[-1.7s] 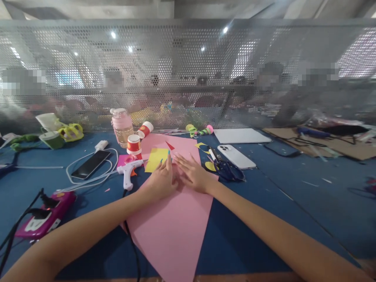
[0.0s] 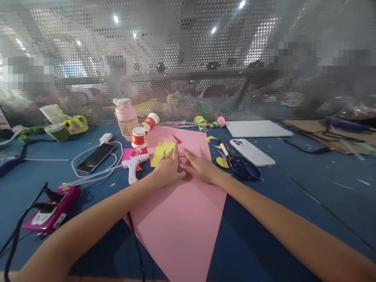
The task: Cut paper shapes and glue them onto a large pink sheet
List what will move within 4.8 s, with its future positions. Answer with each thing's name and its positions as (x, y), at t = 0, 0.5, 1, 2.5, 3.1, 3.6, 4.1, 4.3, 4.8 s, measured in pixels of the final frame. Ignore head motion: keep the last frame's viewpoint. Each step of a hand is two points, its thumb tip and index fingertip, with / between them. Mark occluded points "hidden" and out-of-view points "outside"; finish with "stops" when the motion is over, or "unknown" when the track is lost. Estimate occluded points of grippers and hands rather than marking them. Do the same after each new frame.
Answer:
small red paper piece: (182, 157) (181, 155) (183, 158) (182, 159) (180, 158) (180, 159) (182, 163) (182, 163) (184, 165)
left hand: (183, 172)/(178, 144) (180, 169)/(177, 143) (177, 164)/(178, 143) (175, 166)/(178, 142) (172, 164)/(176, 141) (172, 164)/(178, 142) (172, 167)/(179, 143) (171, 166)/(178, 141) (174, 169)/(179, 143)

